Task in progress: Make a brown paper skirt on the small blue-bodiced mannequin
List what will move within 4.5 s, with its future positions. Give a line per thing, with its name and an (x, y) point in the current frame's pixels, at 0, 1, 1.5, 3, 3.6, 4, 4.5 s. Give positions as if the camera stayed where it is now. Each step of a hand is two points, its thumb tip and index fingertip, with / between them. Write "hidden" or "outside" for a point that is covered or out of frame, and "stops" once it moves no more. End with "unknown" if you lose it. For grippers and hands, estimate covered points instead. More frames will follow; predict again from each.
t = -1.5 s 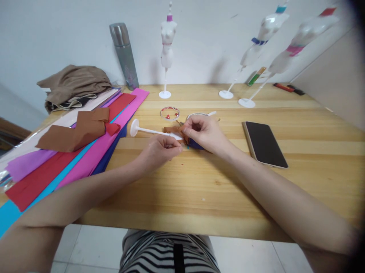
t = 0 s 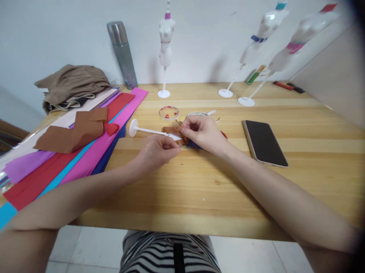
left hand: (179, 150)/(178, 157) (172, 150)/(169, 157) (174, 150)/(169, 157) (179, 148)/(177, 155) (180, 157)/(177, 164) stops

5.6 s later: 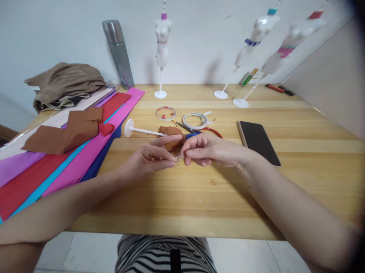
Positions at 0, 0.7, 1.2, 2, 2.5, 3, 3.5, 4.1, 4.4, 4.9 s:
strip of clear tape: (179, 159) (175, 155) (182, 147) (176, 151) (172, 154) (174, 153) (177, 159) (173, 155) (172, 153) (175, 152)
left hand: (178, 164)/(178, 167) (171, 162)/(164, 169) (153, 156)/(150, 158) (164, 148)/(161, 147) (158, 142)/(155, 148) (175, 161)/(165, 164) (179, 166)/(162, 167) (176, 157)/(163, 163) (174, 152)/(161, 162) (177, 153)/(167, 163)
right hand: (183, 159)/(182, 158) (184, 153)/(192, 157) (191, 151)/(193, 155) (181, 158)/(189, 164) (177, 149)/(182, 156) (174, 155)/(185, 158) (191, 160)/(188, 162) (176, 164)/(178, 152) (176, 154)/(177, 155) (184, 147)/(181, 154)

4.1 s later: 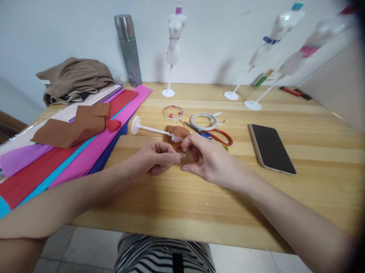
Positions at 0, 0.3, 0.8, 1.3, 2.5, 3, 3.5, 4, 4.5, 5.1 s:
strip of clear tape: (182, 155) (181, 153) (184, 152) (186, 153) (182, 148) (180, 151) (185, 165) (191, 166) (187, 157) (183, 149)
left hand: (187, 157)/(171, 163) (184, 152)/(169, 161) (188, 153)/(175, 162) (171, 136)/(181, 163) (175, 153)/(174, 144) (172, 148)/(167, 154) (176, 170)/(175, 178) (178, 162)/(176, 172) (178, 151)/(177, 156) (175, 143)/(173, 150)
right hand: (183, 164)/(186, 153) (184, 154)/(185, 156) (193, 147)/(188, 154) (197, 146)/(193, 154) (187, 156)/(195, 159) (179, 158)/(191, 159) (185, 169)/(192, 166) (202, 173)/(209, 171) (195, 146)/(200, 147) (187, 157)/(192, 158)

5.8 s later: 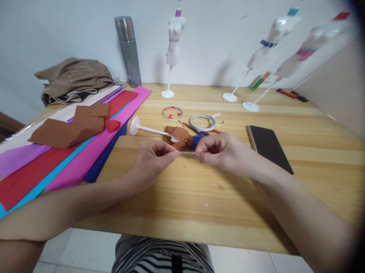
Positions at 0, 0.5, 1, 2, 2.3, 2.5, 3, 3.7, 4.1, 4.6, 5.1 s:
strip of clear tape: (188, 153) (189, 154) (183, 146) (180, 143) (179, 143) (180, 142) (180, 141) hidden hidden hidden hidden
left hand: (180, 152)/(177, 159) (182, 152)/(176, 158) (177, 145)/(167, 155) (173, 143)/(161, 148) (174, 142)/(162, 148) (175, 141)/(164, 147) (175, 141)/(165, 145) (173, 142)/(165, 146) (178, 142)/(170, 146) stops
right hand: (191, 157)/(202, 161) (194, 160)/(200, 160) (194, 145)/(197, 146) (193, 146)/(192, 148) (189, 145)/(189, 147) (191, 142)/(190, 146) (193, 142)/(191, 147) (193, 143)/(192, 148) (189, 146)/(190, 146) (186, 148)/(188, 145) (185, 146)/(188, 145)

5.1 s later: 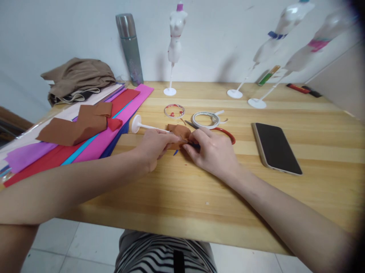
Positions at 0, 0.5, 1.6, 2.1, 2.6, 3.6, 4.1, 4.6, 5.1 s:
left hand: (179, 140)/(170, 144) (178, 140)/(169, 143) (177, 140)/(169, 144) (176, 141)/(166, 143) (176, 140)/(165, 143) (178, 132)/(164, 141) (172, 140)/(159, 142) (170, 141)/(159, 144) unknown
right hand: (187, 144)/(190, 143) (189, 140)/(190, 143) (187, 144)/(189, 142) (190, 139)/(192, 146) stops

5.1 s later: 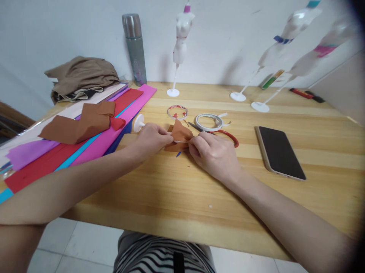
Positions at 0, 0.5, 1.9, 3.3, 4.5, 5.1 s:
brown paper skirt on small mannequin: (180, 136) (181, 135) (185, 140) stops

